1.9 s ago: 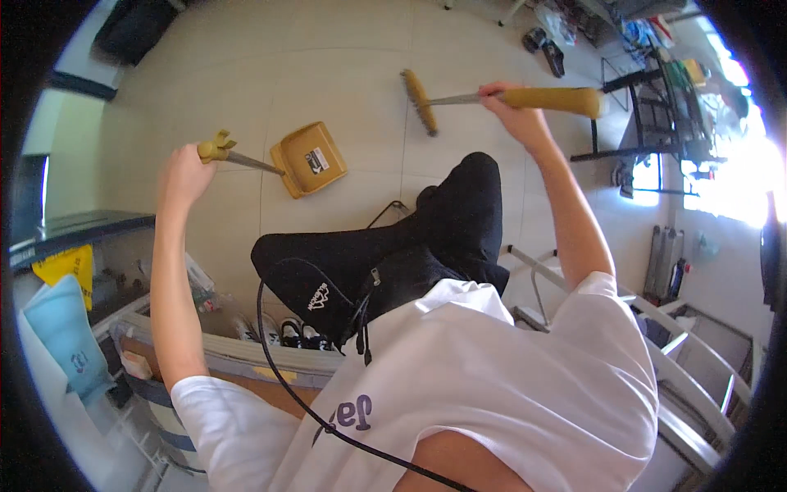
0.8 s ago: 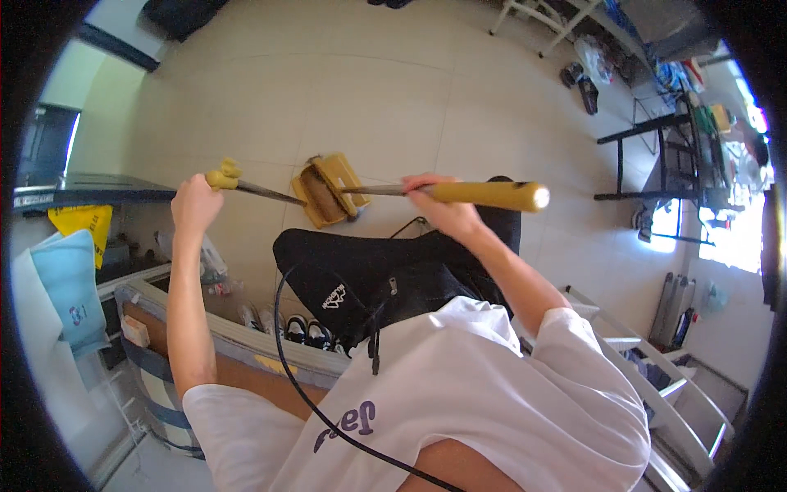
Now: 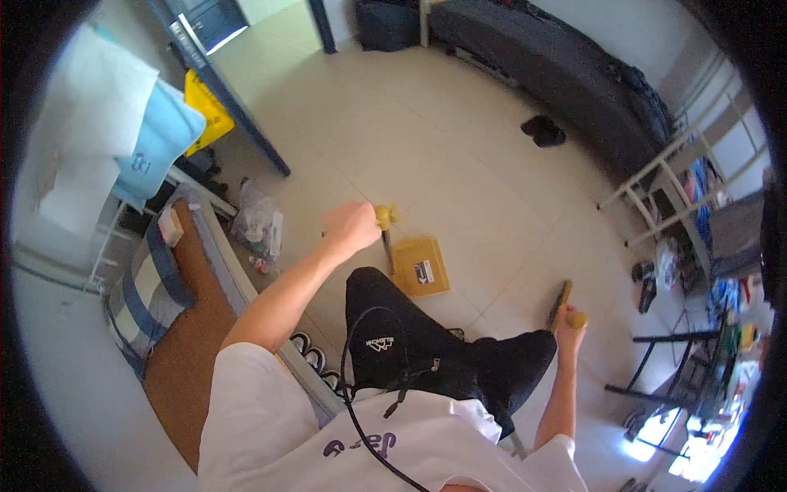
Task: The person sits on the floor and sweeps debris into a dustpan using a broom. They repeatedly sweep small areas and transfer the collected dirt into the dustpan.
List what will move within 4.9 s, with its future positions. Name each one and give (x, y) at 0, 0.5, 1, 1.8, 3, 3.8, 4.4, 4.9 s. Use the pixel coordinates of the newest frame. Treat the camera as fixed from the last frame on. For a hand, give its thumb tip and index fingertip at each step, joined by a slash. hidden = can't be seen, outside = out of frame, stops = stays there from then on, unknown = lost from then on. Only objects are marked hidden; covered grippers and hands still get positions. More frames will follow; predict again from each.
yellow broom with metal handle: (567, 307) (498, 288) (457, 274) (609, 304) (468, 247) (613, 277) (596, 322) (595, 272)
yellow long-handled dustpan: (413, 266) (404, 273) (393, 278) (428, 275) (442, 284) (450, 277) (474, 256) (496, 251)
left hand: (371, 225)/(364, 223) (381, 222)/(376, 222) (384, 221)/(378, 220) (365, 218)/(356, 212) (386, 221)/(381, 217) (387, 227)/(378, 216) (415, 231)/(404, 232) (497, 224)/(484, 223)
right hand: (562, 307)/(565, 308) (490, 295)/(493, 293) (482, 272)/(484, 269) (626, 286)/(630, 288) (460, 210)/(463, 225) (625, 271)/(620, 268) (594, 349)/(598, 354) (584, 296)/(588, 295)

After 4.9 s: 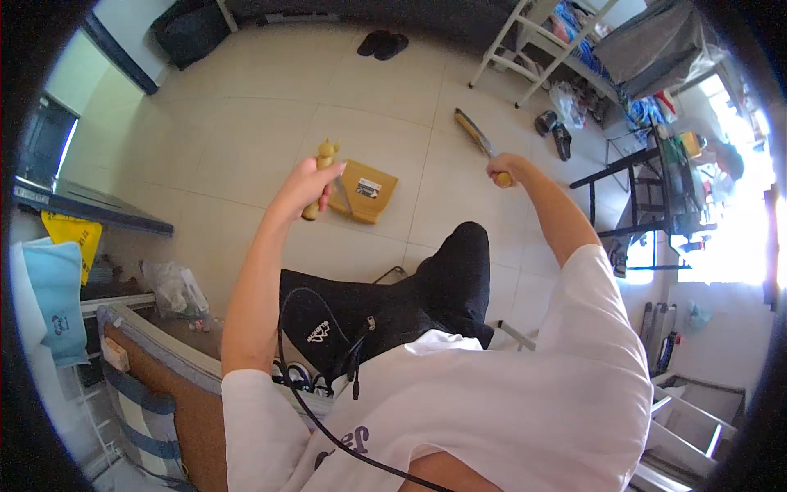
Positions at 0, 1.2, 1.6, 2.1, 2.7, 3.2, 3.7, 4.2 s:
yellow broom with metal handle: (486, 148) (444, 94) (403, 125) (435, 197) (489, 143) (421, 221) (488, 184) (478, 180)
yellow long-handled dustpan: (358, 193) (356, 186) (356, 179) (362, 181) (379, 174) (391, 176) (391, 184) (386, 191)
left hand: (343, 167)/(331, 174) (352, 156)/(347, 169) (357, 152)/(352, 163) (350, 146)/(344, 159) (347, 148)/(337, 155) (350, 134)/(341, 138) (336, 153)/(322, 151) (324, 152)/(311, 152)
right hand: (488, 175)/(491, 172) (478, 115)/(483, 114) (436, 158)/(440, 158) (495, 230)/(487, 223) (492, 174)/(495, 173) (452, 297)/(455, 291) (515, 236)/(509, 219) (466, 237)/(470, 233)

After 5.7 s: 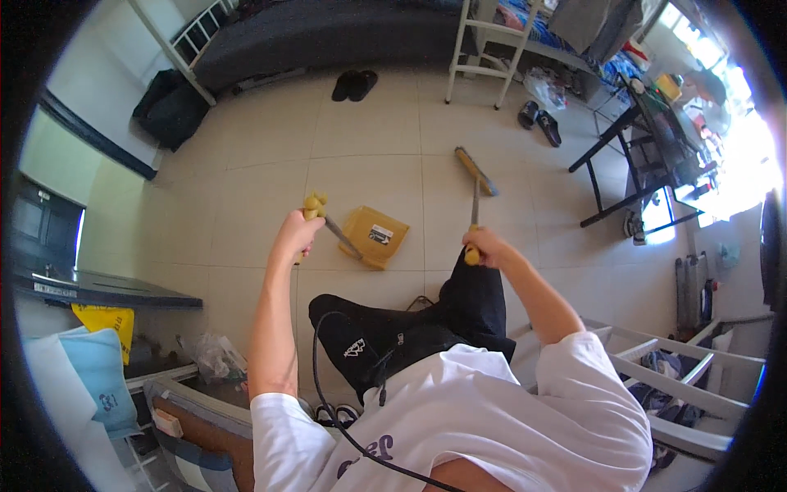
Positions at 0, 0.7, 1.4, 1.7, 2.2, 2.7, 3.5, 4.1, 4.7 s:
yellow broom with metal handle: (476, 204) (427, 260) (482, 158) (466, 182) (409, 285) (436, 242) (459, 174) (385, 292) (464, 169)
yellow long-handled dustpan: (369, 237) (368, 237) (356, 249) (358, 246) (352, 252) (349, 250) (354, 245) (351, 244) (347, 252)
left hand: (322, 220)/(315, 225) (319, 224)/(315, 229) (326, 221)/(320, 228) (330, 215)/(324, 227) (334, 215)/(328, 221) (334, 215)/(329, 226) (332, 217)/(328, 219) (332, 213)/(328, 220) (334, 216)/(332, 225)
right hand: (460, 240)/(465, 239) (479, 308)/(471, 296) (479, 176)/(481, 178) (465, 213)/(468, 213) (449, 327)/(442, 315) (525, 231)/(513, 240) (445, 201)/(453, 201) (431, 333)/(428, 323) (543, 135)/(528, 147)

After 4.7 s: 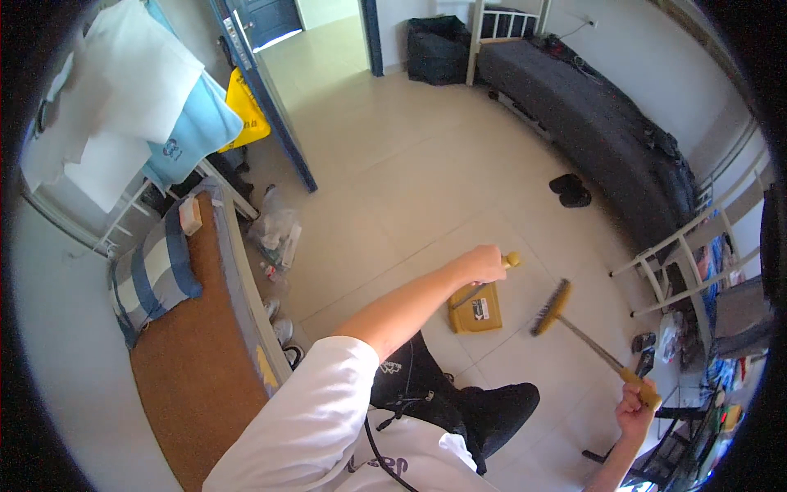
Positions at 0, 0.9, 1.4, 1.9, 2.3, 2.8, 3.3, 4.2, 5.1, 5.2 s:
yellow broom with metal handle: (590, 343) (532, 356) (497, 366) (599, 333) (614, 332) (547, 334) (516, 359) (566, 390) (572, 439) (585, 455)
yellow long-handled dustpan: (475, 306) (467, 311) (464, 313) (472, 307) (487, 305) (498, 305) (496, 309) (500, 317) (517, 344) (520, 348)
left hand: (497, 276)/(488, 279) (500, 274)/(496, 279) (503, 274)/(493, 277) (502, 276)/(491, 278) (501, 277)/(490, 274) (494, 276)/(483, 275) (491, 272)/(482, 272) (486, 263)/(477, 262) (502, 272)/(492, 263) (511, 276)/(503, 267)
right hand: (649, 377)/(635, 374) (523, 387)/(526, 382) (539, 425)/(533, 406) (622, 375)/(618, 365) (617, 381)/(620, 378) (518, 378)/(521, 378) (514, 419)/(513, 423) (538, 430)/(537, 431) outside outside

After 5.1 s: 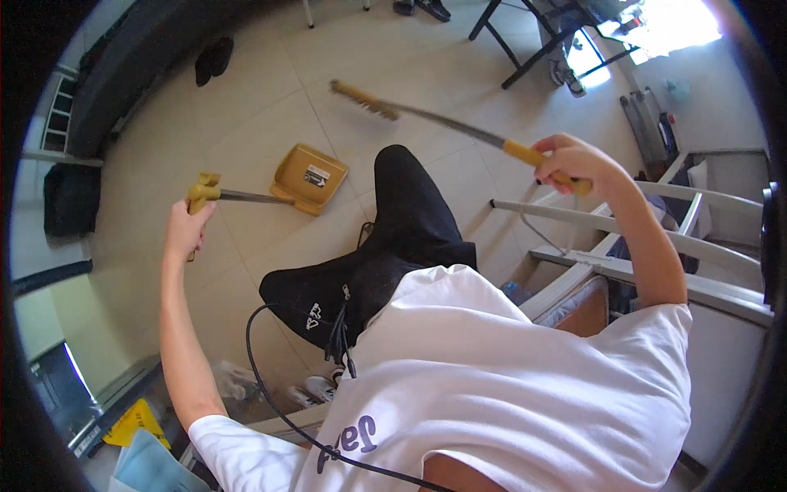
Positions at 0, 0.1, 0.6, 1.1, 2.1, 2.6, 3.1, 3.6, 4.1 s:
yellow broom with metal handle: (449, 123) (484, 105) (511, 151) (385, 146) (410, 58) (394, 93) (322, 221) (326, 93) (319, 98)
yellow long-handled dustpan: (304, 180) (309, 176) (294, 182) (288, 185) (266, 232) (266, 238) (268, 215) stops
left hand: (213, 203)/(204, 213) (218, 192)/(210, 200) (218, 176)/(213, 179) (225, 171)/(221, 172) (242, 201)/(241, 201) (242, 193)/(243, 188) (243, 193)/(237, 199) (224, 222)/(221, 232) (217, 230)/(215, 245)
right hand: (539, 173)/(531, 160) (555, 153)/(552, 149) (517, 175)/(520, 171) (445, 177)/(447, 173) (498, 56)/(500, 58) (416, 111)/(420, 108) (419, 244)/(420, 232) (411, 86)/(414, 86) (352, 126)/(359, 126)

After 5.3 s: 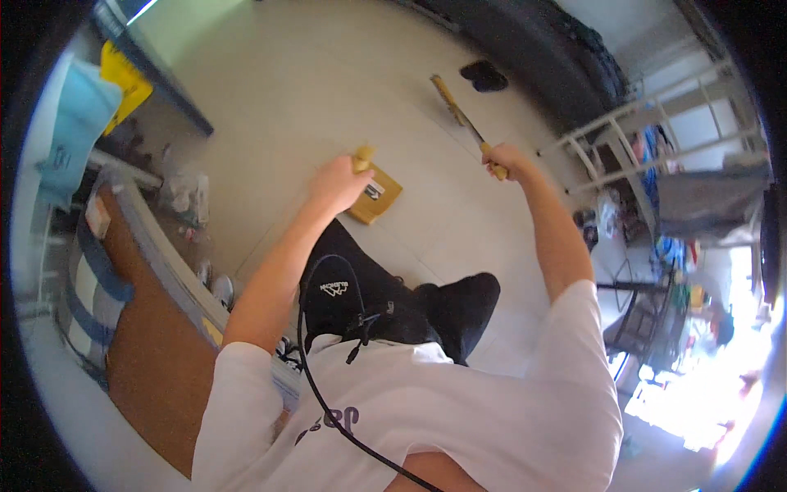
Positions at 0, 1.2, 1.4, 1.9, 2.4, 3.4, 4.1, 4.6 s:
yellow broom with metal handle: (470, 128) (456, 153) (464, 106) (445, 145) (422, 249) (555, 296) (562, 328) (562, 286)
yellow long-handled dustpan: (373, 196) (372, 191) (375, 190) (377, 183) (381, 185) (460, 235) (489, 267) (491, 263)
left hand: (370, 174)/(356, 176) (375, 154)/(364, 157) (377, 155)/(364, 153) (379, 158)/(367, 160) (359, 153)/(348, 159) (426, 186)/(412, 177) (476, 233)/(468, 219) (493, 232)/(486, 214)
right hand: (482, 163)/(487, 166) (512, 194)/(515, 194) (481, 131)/(488, 137) (460, 198)/(470, 198) (468, 327)/(465, 318) (546, 328)/(532, 325) (589, 335)/(570, 320) (584, 250)/(575, 256)

